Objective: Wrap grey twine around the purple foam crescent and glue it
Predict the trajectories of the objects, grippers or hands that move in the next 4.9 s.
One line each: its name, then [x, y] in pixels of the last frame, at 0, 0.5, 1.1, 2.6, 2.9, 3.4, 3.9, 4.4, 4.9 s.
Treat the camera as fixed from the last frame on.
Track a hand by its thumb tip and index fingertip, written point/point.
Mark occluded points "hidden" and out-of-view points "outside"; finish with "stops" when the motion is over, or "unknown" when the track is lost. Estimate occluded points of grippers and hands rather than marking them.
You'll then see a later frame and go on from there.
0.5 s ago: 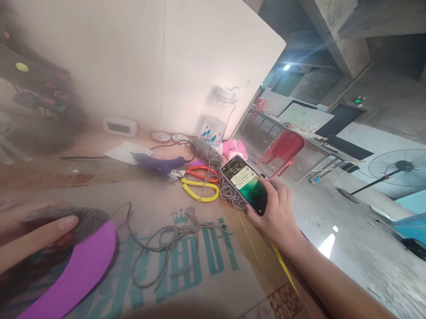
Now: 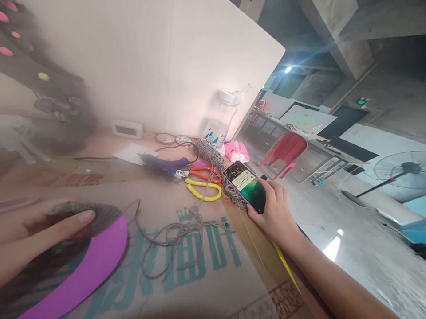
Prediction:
purple foam crescent: hidden [110, 249] [96, 257] [118, 206] [112, 205] [109, 204] [112, 201] [111, 203] [109, 205]
smartphone: [248, 186] [246, 194] stops
blue hot glue gun: [166, 165] [166, 165] [166, 165] [169, 152] [191, 131] [165, 208] [169, 210] [164, 216] [165, 216]

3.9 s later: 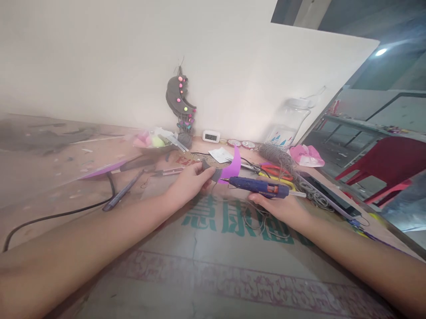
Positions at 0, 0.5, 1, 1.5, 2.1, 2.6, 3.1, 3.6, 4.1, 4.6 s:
purple foam crescent: [226, 174] [227, 175] [227, 175] [227, 175] [228, 174] [228, 175] [229, 176] [227, 180] [231, 181] [233, 181]
blue hot glue gun: [260, 187] [257, 190] [256, 191] [256, 191] [258, 189] [259, 185] [261, 184] [261, 182] [277, 147] [239, 143]
right hand: [247, 194]/[255, 197] [244, 197]/[258, 199] [243, 197]/[257, 198] [242, 198]/[257, 199] [245, 195]/[255, 197] [247, 192]/[253, 192] [248, 188]/[251, 187] [249, 188]/[251, 184] [269, 153]/[265, 166] [235, 150]/[237, 148]

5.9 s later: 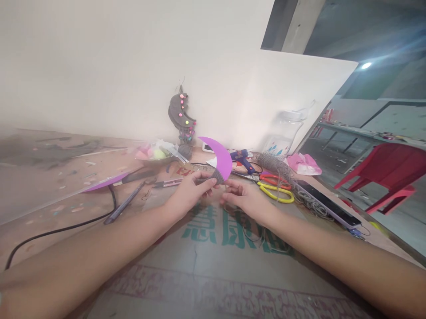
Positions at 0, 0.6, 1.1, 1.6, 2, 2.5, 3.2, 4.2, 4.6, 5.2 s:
purple foam crescent: [224, 165] [233, 187] [232, 187] [234, 200] [237, 201] [236, 197] [241, 208] [234, 204] [234, 209] [233, 210]
loose grey twine strand: [260, 230] [257, 243] [257, 240] [258, 233] [262, 231] [269, 224] [269, 225] [264, 227] stops
left hand: [219, 180]/[215, 180] [221, 185]/[217, 185] [220, 189]/[224, 184] [232, 204]/[230, 193] [232, 204]/[230, 195] [223, 189]/[224, 192] [226, 198]/[227, 199] [217, 188]/[219, 171] [221, 187]/[223, 177] [224, 188]/[218, 198]
right hand: [222, 195]/[215, 185] [222, 212]/[225, 213] [229, 206]/[226, 204] [235, 194]/[233, 198] [236, 190]/[235, 195] [243, 184]/[248, 193] [247, 179]/[251, 183] [233, 190]/[225, 185] [230, 196]/[232, 197] [229, 193]/[233, 197]

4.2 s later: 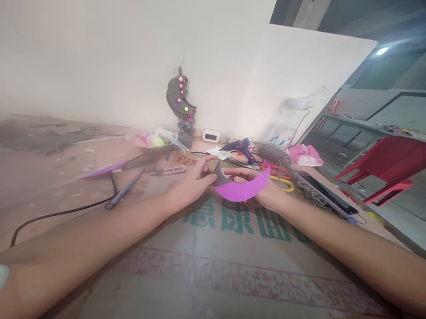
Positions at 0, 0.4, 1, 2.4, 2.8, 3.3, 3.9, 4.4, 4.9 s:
purple foam crescent: [234, 191] [233, 196] [233, 197] [234, 177] [236, 179] [239, 177] stops
left hand: [217, 176]/[220, 159] [221, 175]/[223, 166] [224, 176]/[218, 186] [223, 179]/[224, 164] [222, 182]/[227, 165] [224, 183]/[227, 170] [222, 182]/[227, 171] [219, 182]/[227, 171] [219, 169]/[218, 168]
right hand: [233, 178]/[225, 173] [230, 184]/[233, 185] [229, 181]/[233, 185] [238, 173]/[241, 186] [234, 179]/[237, 193] [236, 178]/[237, 192] [232, 182]/[236, 195] stops

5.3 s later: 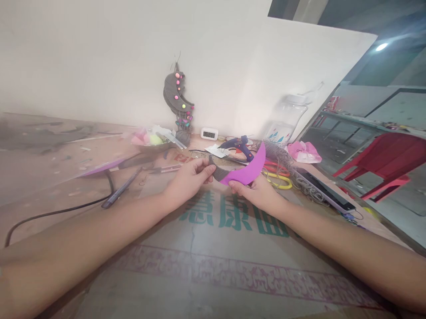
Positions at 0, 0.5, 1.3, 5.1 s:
purple foam crescent: [237, 175] [224, 180] [211, 191] [214, 196]
loose grey twine strand: [256, 213] [246, 210] [248, 203] [269, 187]
left hand: [217, 166]/[212, 176] [220, 165]/[217, 179] [215, 164]/[208, 177] [217, 169]/[205, 182]
right hand: [230, 181]/[231, 187] [232, 190]/[230, 186] [233, 177]/[232, 182] [265, 192]/[259, 183]

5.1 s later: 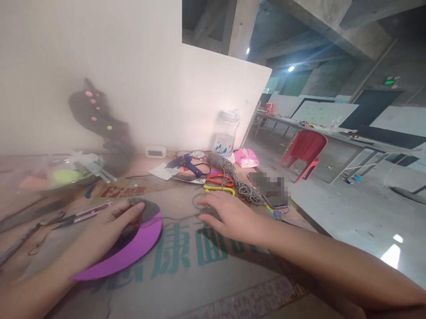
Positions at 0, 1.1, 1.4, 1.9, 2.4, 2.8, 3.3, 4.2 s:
purple foam crescent: [144, 239] [145, 233] [145, 237] [147, 239] [151, 239] stops
loose grey twine strand: [205, 211] [188, 226] [187, 225] [187, 225] [187, 233] stops
left hand: [147, 205]/[134, 224] [143, 201]/[138, 216] [144, 203]/[139, 218] [147, 205]/[143, 221] [148, 207]/[146, 221] [150, 207]/[146, 224] stops
right hand: [199, 219]/[196, 207] [172, 213]/[173, 216] [176, 204]/[180, 211] [178, 203]/[174, 197] [164, 221]/[168, 224] [167, 212]/[175, 225] [173, 203]/[175, 215] [169, 212]/[172, 221]

